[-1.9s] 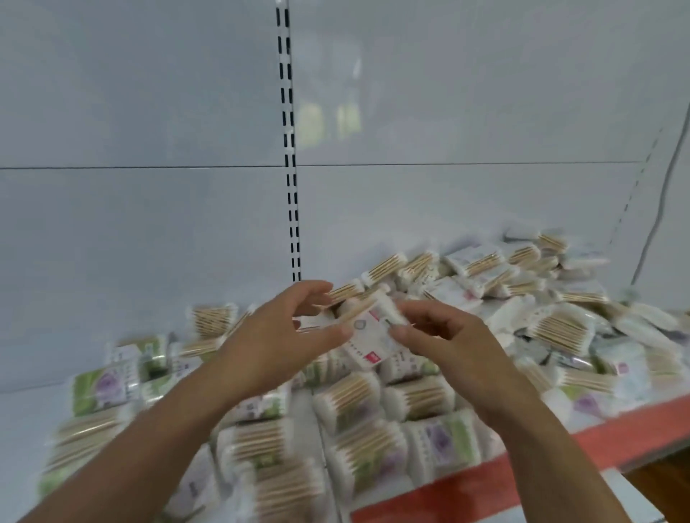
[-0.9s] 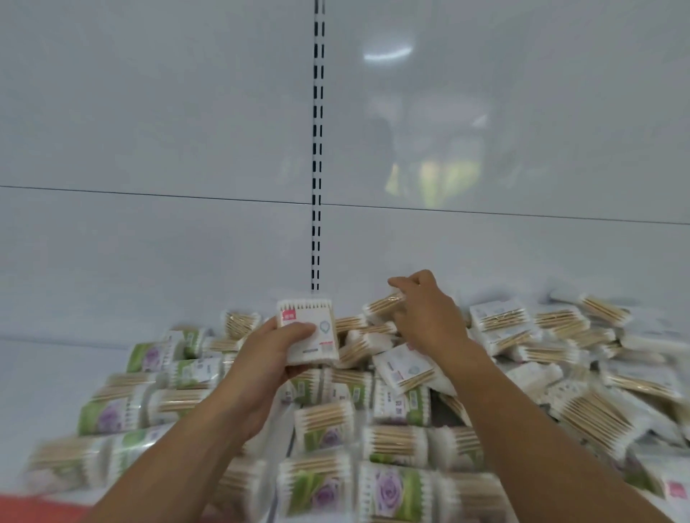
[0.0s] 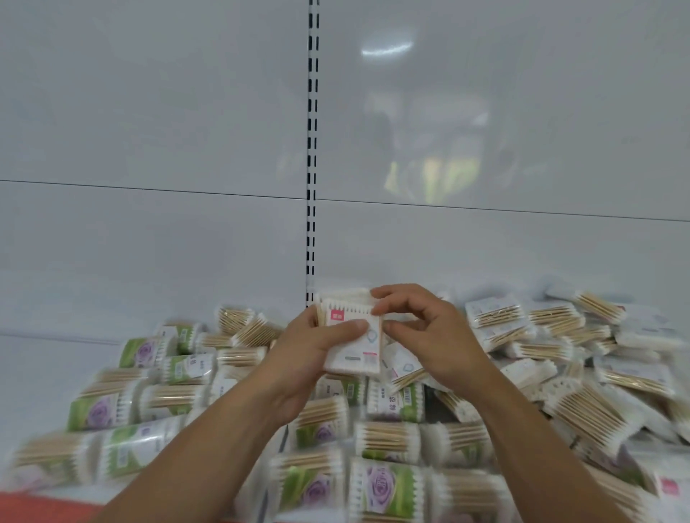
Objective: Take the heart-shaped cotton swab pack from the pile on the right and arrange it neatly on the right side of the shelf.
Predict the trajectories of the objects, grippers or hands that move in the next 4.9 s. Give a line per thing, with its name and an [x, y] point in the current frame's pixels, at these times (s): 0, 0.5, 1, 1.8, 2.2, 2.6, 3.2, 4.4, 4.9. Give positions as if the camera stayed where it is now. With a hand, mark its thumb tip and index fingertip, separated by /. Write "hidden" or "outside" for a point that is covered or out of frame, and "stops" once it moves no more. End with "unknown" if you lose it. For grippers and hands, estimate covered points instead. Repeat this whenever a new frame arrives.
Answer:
flat white cotton swab pack with pink logo: [351, 339] [297, 343] [256, 332] outside outside outside outside outside outside
flat white cotton swab pack with pink logo: [347, 299] [283, 303] [232, 296] outside outside outside outside outside outside
flat white cotton swab pack with pink logo: [353, 347] [352, 348] [331, 287] outside outside outside outside outside outside
left hand: [367, 326]/[358, 315] [311, 332]/[302, 317] [262, 314]/[257, 306] outside outside outside outside outside outside
right hand: [382, 323]/[374, 314] [361, 346]/[354, 319] [340, 286]/[351, 282] outside outside outside outside outside outside

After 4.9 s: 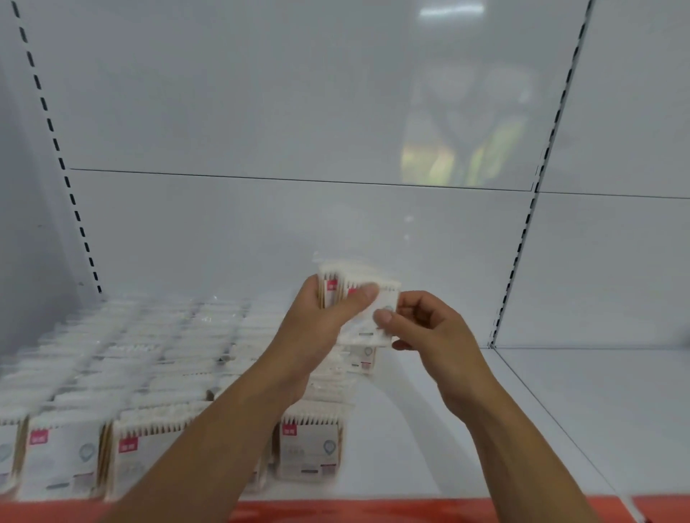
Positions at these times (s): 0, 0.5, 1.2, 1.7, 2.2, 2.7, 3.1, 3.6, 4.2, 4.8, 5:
flat white cotton swab pack with pink logo: [368, 312] [364, 359] [365, 369] hidden hidden hidden hidden hidden hidden hidden hidden
flat white cotton swab pack with pink logo: [333, 285] [311, 297] [367, 314] [373, 374] [368, 369] [348, 362] stops
left hand: [373, 283]/[358, 283] [318, 287]/[321, 281] [365, 312]/[375, 303] [356, 358]/[336, 333] [356, 355]/[337, 329] [588, 392]/[550, 356] outside outside outside outside outside
right hand: [377, 313]/[381, 306] [374, 358]/[386, 358] [381, 318]/[383, 306] [381, 370]/[390, 368] [373, 369]/[383, 365] [601, 370]/[600, 367] outside outside outside outside outside

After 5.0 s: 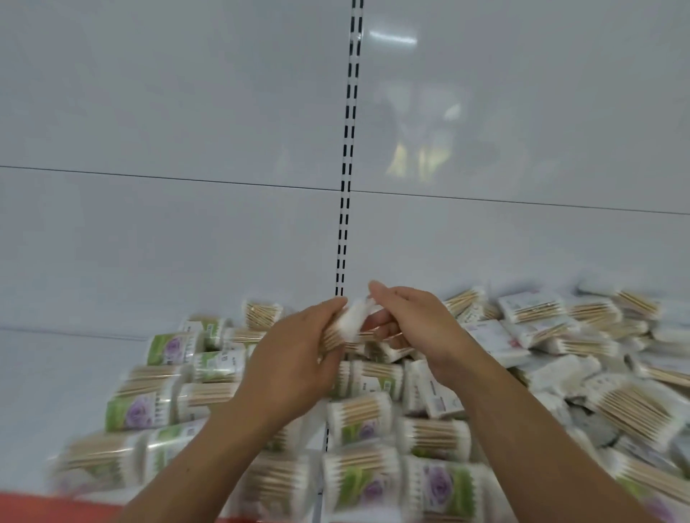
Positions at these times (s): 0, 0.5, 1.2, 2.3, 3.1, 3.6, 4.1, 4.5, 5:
flat white cotton swab pack with pink logo: [349, 322] [312, 331] [308, 338] [363, 306] [257, 312] outside outside outside outside
flat white cotton swab pack with pink logo: hidden [374, 330] [374, 321] [394, 322] [294, 325] outside outside outside outside
flat white cotton swab pack with pink logo: [438, 390] [438, 390] [438, 390] [437, 383] [408, 337] outside outside outside outside
left hand: [346, 339]/[351, 292] [318, 337]/[320, 325] [314, 338]/[314, 326] [396, 331]/[381, 305] [299, 339]/[285, 311] outside outside outside outside
right hand: [369, 283]/[365, 306] [382, 330]/[372, 314] [381, 326]/[371, 305] [429, 384]/[453, 343] [401, 333]/[420, 315] outside outside outside outside

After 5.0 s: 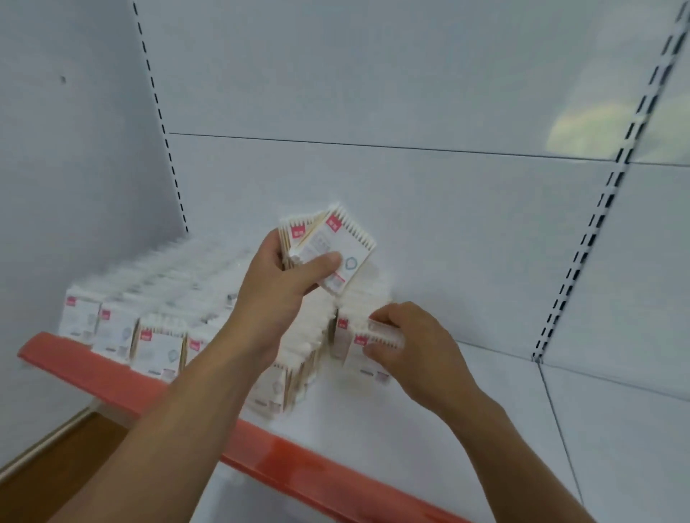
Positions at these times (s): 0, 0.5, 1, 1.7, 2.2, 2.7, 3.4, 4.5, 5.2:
flat white cotton swab pack with pink logo: [298, 234] [302, 235] [331, 259] [310, 263] [344, 300] [349, 372] stops
flat white cotton swab pack with pink logo: [334, 250] [330, 254] [354, 284] [350, 361] [313, 358] hidden hidden hidden hidden
flat white cotton swab pack with pink logo: [373, 350] [345, 342] [319, 342] hidden hidden hidden hidden hidden hidden
left hand: [335, 261]/[323, 237] [326, 262]/[320, 240] [349, 293]/[350, 260] [308, 258]/[315, 249] [334, 298]/[351, 289] [319, 308]/[327, 308] [353, 310]/[357, 288] unknown
right hand: [365, 341]/[367, 317] [341, 339]/[354, 308] [364, 283]/[378, 281] [352, 351]/[374, 331] [351, 309]/[366, 293] [356, 377]/[369, 377] [403, 385]/[418, 364] unknown

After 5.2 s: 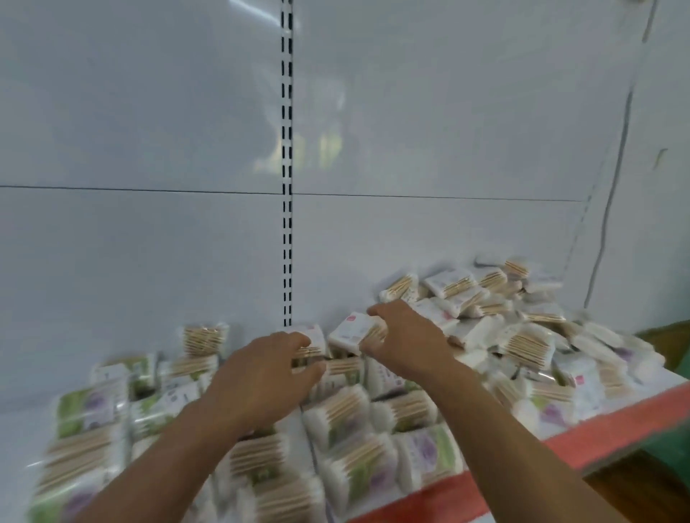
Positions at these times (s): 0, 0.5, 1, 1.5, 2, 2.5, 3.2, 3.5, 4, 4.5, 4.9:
flat white cotton swab pack with pink logo: [357, 332] [353, 322] [235, 342] [216, 351] [194, 339] [56, 351] outside outside hidden hidden hidden
flat white cotton swab pack with pink logo: [307, 342] [307, 342] [287, 341] [298, 321] [260, 304] [125, 346] [17, 420] outside hidden hidden hidden
flat white cotton swab pack with pink logo: [204, 340] [204, 340] hidden hidden hidden [208, 337] [160, 314] outside hidden hidden hidden
left hand: [327, 356]/[317, 336] [329, 338]/[307, 325] [253, 350]/[255, 340] [218, 349]/[227, 348] [195, 318]/[210, 326] [101, 363]/[85, 349] outside outside unknown
right hand: [360, 337]/[364, 305] [362, 340]/[358, 303] [313, 350]/[308, 310] [310, 326]/[303, 313] [286, 315]/[271, 297] [212, 340]/[222, 310] [163, 324]/[166, 314] outside unknown

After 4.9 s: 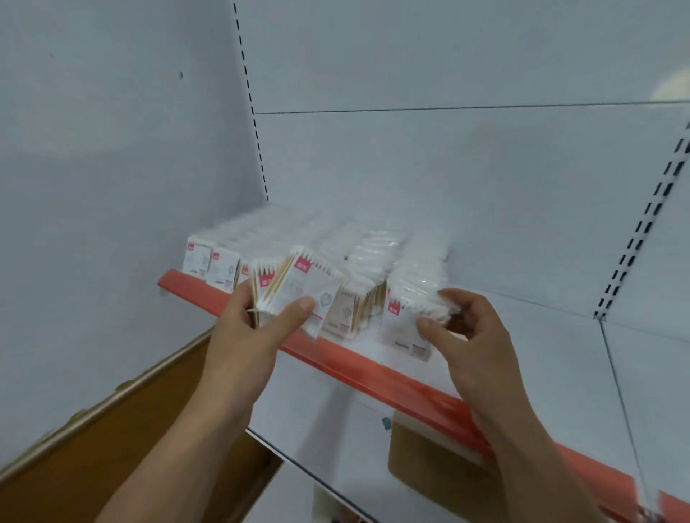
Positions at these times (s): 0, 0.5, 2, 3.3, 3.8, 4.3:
flat white cotton swab pack with pink logo: [265, 283] [281, 202] [249, 219] [461, 249] [448, 248] [448, 254]
flat white cotton swab pack with pink logo: [303, 289] [333, 228] [381, 322] [382, 314] stops
left hand: [313, 301]/[294, 276] [337, 239]/[334, 225] [335, 245]/[343, 234] [450, 261]/[444, 243] [451, 256]/[443, 239] [595, 351]/[601, 317]
right hand: [419, 319]/[436, 292] [405, 317]/[441, 284] [390, 323]/[411, 320] [487, 266]/[499, 264] [471, 265]/[489, 263] [677, 363]/outside

